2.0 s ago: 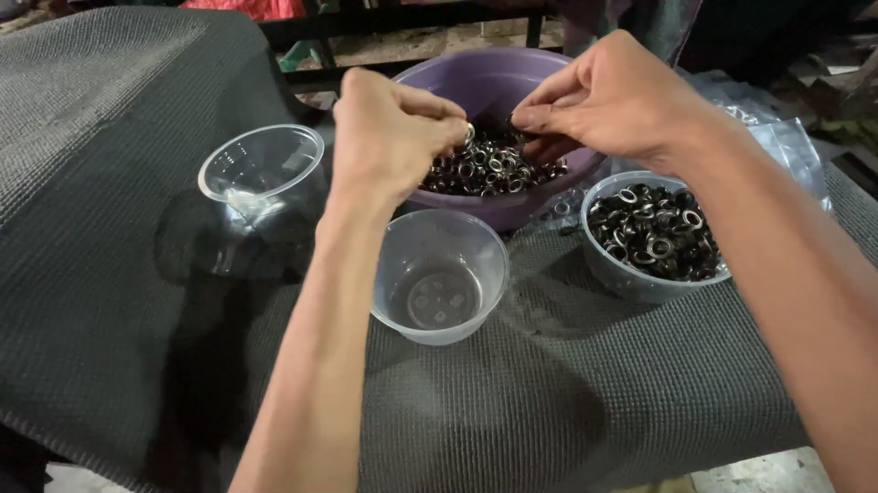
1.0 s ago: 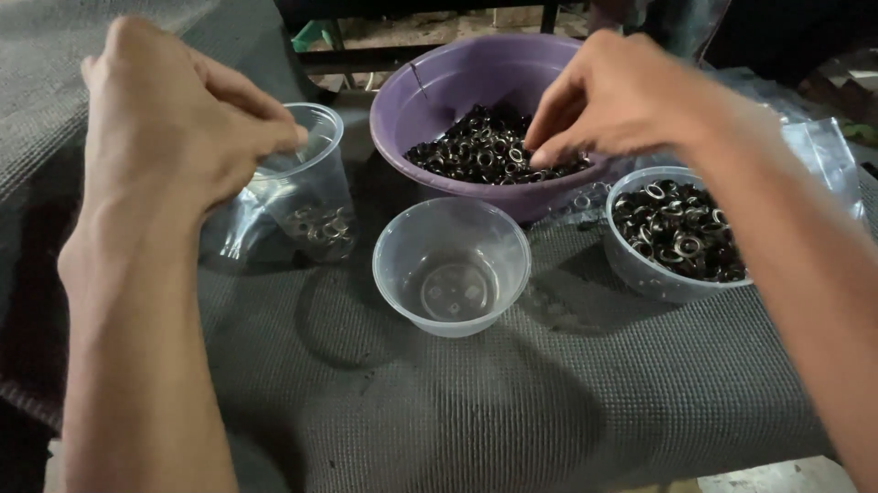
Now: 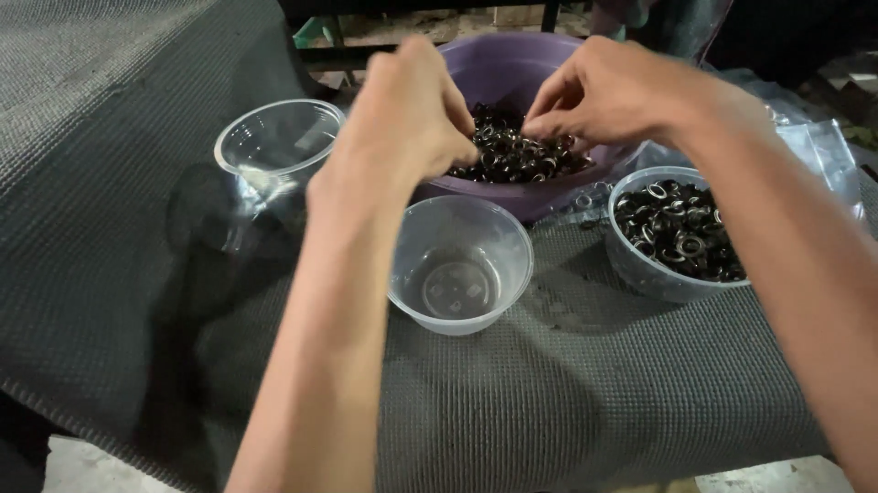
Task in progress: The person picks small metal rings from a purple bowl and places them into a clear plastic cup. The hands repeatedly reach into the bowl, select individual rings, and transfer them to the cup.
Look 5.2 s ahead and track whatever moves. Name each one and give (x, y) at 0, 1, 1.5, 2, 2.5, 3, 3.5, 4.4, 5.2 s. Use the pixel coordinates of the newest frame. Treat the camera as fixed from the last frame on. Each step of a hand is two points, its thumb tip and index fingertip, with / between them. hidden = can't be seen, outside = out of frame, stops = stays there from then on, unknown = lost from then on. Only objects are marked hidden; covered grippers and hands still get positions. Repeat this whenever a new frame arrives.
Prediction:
heap of dark metal rings: (510, 151) (505, 146) (503, 149) (511, 154) (509, 122) (529, 158) stops
small bunch of metal rings: hidden hidden hidden hidden hidden hidden (511, 173) (519, 78) (518, 71)
left hand: (475, 165)/(474, 142) (474, 108)/(470, 128) (496, 110)/(469, 105) (536, 121)/(479, 120) (457, 87)/(466, 94) (424, 80)/(437, 76) (431, 73)/(474, 65) (519, 83)/(512, 81) (515, 82)/(506, 76)
right hand: (524, 131)/(528, 146) (513, 131)/(534, 139) (516, 116)/(560, 159) (463, 138)/(505, 145) (520, 95)/(518, 123) (538, 119)/(525, 107) (510, 168)/(503, 165) (527, 91)/(519, 80) (530, 74)/(518, 64)

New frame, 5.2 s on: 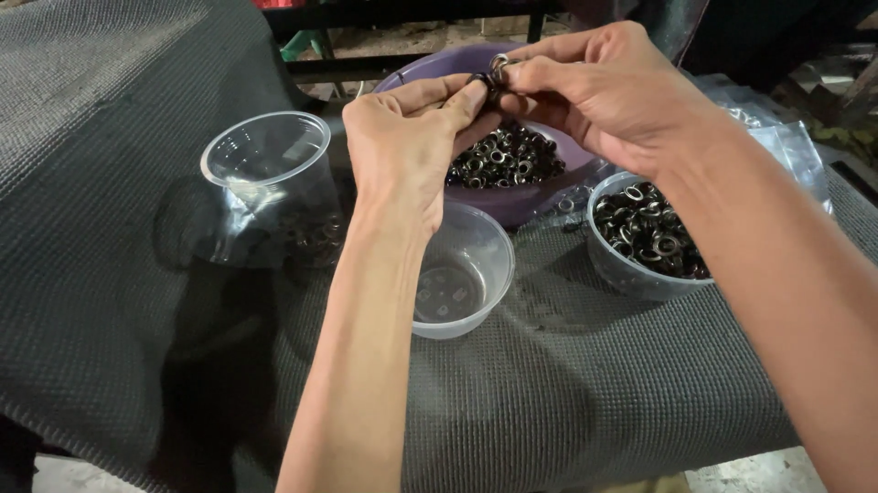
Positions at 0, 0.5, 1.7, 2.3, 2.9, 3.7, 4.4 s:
small bunch of metal rings: (492, 77) (495, 84) (487, 81) (422, 150) (446, 202) (469, 185) (458, 209)
small dark metal ring: hidden hidden hidden hidden (395, 195) (410, 194) (437, 270)
left hand: (489, 88)/(482, 82) (486, 92)/(489, 88) (470, 89)/(487, 101) (391, 177)/(422, 178) (393, 213)/(410, 216) (404, 204)/(408, 209) (407, 215)/(407, 213)
right hand: (504, 79)/(493, 70) (495, 89)/(487, 80) (491, 89)/(491, 78) (420, 170)/(420, 156) (431, 200)/(442, 192) (455, 182)/(465, 176) (448, 210)/(455, 202)

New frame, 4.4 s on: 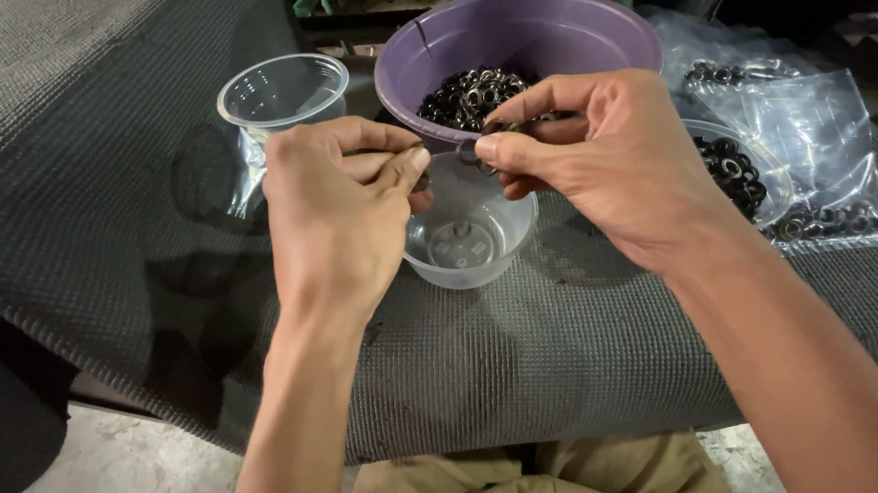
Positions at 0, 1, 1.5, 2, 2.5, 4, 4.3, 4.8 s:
small bunch of metal rings: (483, 148) (503, 126) (498, 122) (498, 110) (498, 108) (528, 121) (505, 124) (515, 122)
small dark metal ring: (468, 151) (451, 265) stops
left hand: (429, 155)/(430, 153) (265, 81)/(286, 83) (314, 94)/(309, 92) (441, 274)/(441, 181) (441, 254)/(463, 204) (514, 168)/(486, 127) (502, 141)/(493, 123) (409, 71)/(392, 57)
right hand: (473, 149)/(480, 141) (491, 130)/(501, 119) (487, 121)/(503, 116) (489, 111)/(496, 104) (491, 108)/(494, 104) (521, 124)/(524, 117) (517, 113)/(505, 112) (517, 120)/(513, 114)

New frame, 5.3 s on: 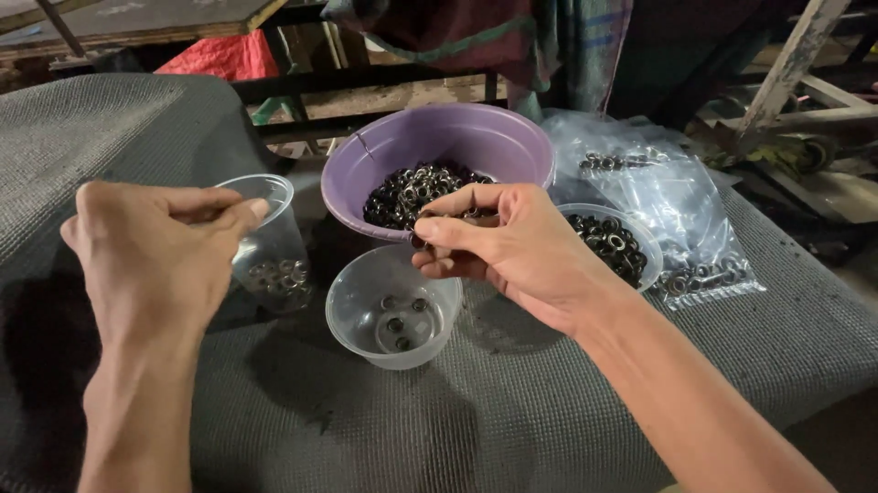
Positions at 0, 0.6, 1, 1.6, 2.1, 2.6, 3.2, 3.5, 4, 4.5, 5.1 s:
small bunch of metal rings: (421, 231) (407, 255) (403, 241) (399, 242) (403, 239) (393, 242) (393, 246) (387, 248) (387, 250) (400, 248) (408, 262)
left hand: (275, 209)/(248, 211) (330, 216)/(320, 189) (407, 262)/(397, 228) (397, 259)/(398, 230) (380, 248)/(374, 229) (395, 261)/(395, 249) (386, 263)/(376, 237) (389, 274)/(378, 236) (388, 270)/(377, 236) (390, 276)/(381, 243) (370, 273)/(360, 251)
right hand: (419, 232)/(418, 223) (401, 251)/(402, 243) (410, 238)/(410, 235) (405, 246)/(408, 231) (407, 236)/(412, 227) (392, 248)/(395, 234) (397, 254)/(398, 242) (387, 251)/(390, 236) (387, 259)/(388, 246) (396, 257)/(393, 246) (402, 269)/(403, 259)

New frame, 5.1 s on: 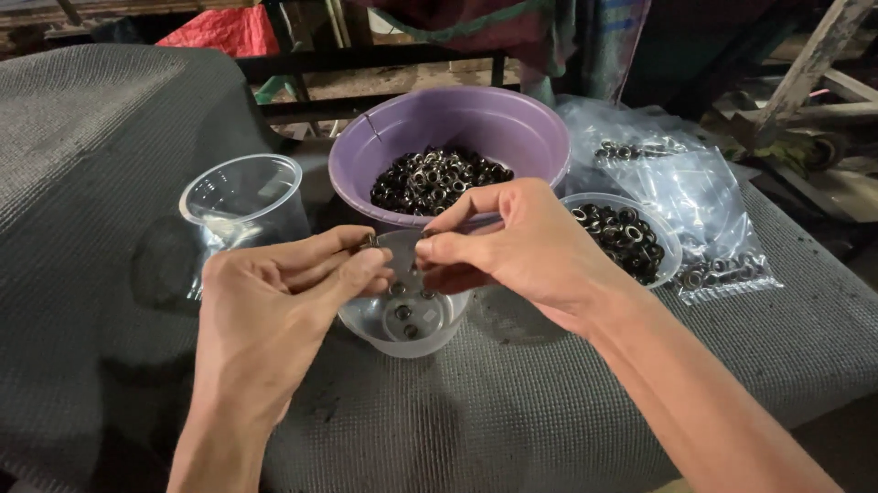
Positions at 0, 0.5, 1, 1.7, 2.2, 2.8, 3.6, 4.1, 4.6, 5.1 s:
small bunch of metal rings: (424, 248) (389, 235) (393, 235) (398, 237) (400, 234) (399, 240) (365, 184) (305, 147) (274, 137) (404, 187)
left hand: (385, 259)/(373, 236) (388, 253)/(382, 225) (394, 259)/(390, 230) (380, 251)/(383, 233) (395, 257)/(395, 234) (387, 250)/(395, 239) (345, 224)/(355, 216) (318, 208)/(331, 196) (324, 204)/(339, 206) (389, 228)/(397, 208)
right hand: (418, 256)/(419, 245) (391, 243)/(392, 232) (390, 245)/(389, 239) (409, 234)/(408, 226) (403, 233)/(406, 225) (408, 237)/(411, 223) (366, 187)/(375, 183) (305, 144)/(319, 141) (272, 153)/(285, 149) (387, 206)/(398, 200)

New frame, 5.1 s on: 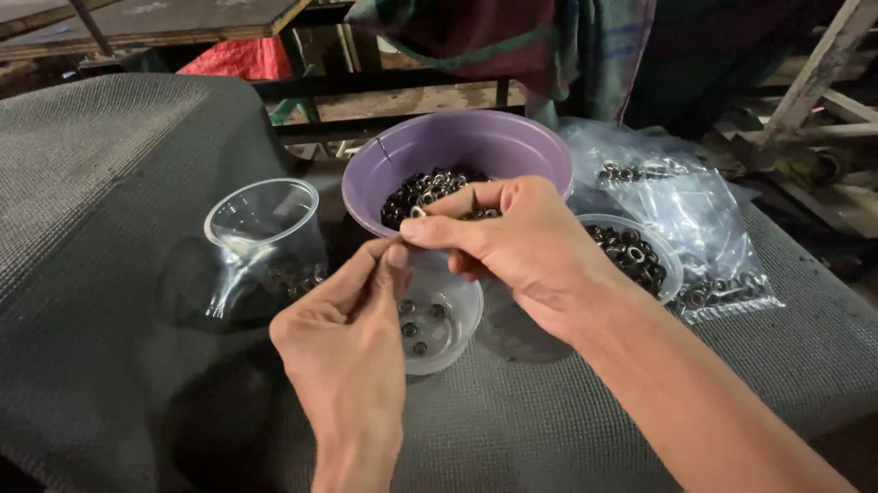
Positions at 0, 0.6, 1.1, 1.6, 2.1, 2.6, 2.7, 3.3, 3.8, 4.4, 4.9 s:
small bunch of metal rings: (417, 215) (417, 232) (415, 241) (420, 241) (412, 261) (410, 263) (409, 265) (414, 267) (413, 271) (430, 260) (419, 270)
left hand: (402, 252)/(410, 234) (410, 277)/(414, 247) (427, 275)/(395, 230) (420, 275)/(393, 232) (426, 282)/(388, 219) (413, 285)/(379, 218) (412, 284)/(382, 216) (422, 294)/(387, 225) (396, 293)/(385, 228) (385, 270)/(394, 252) (417, 273)/(422, 262)
right hand: (401, 232)/(411, 226) (411, 250)/(418, 248) (413, 258)/(423, 252) (418, 261)/(420, 247) (416, 264)/(422, 262) (412, 275)/(420, 267) (415, 270)/(421, 264) (421, 275)/(428, 265) (422, 274)/(424, 266) (435, 266)/(423, 269) (428, 281)/(416, 274)

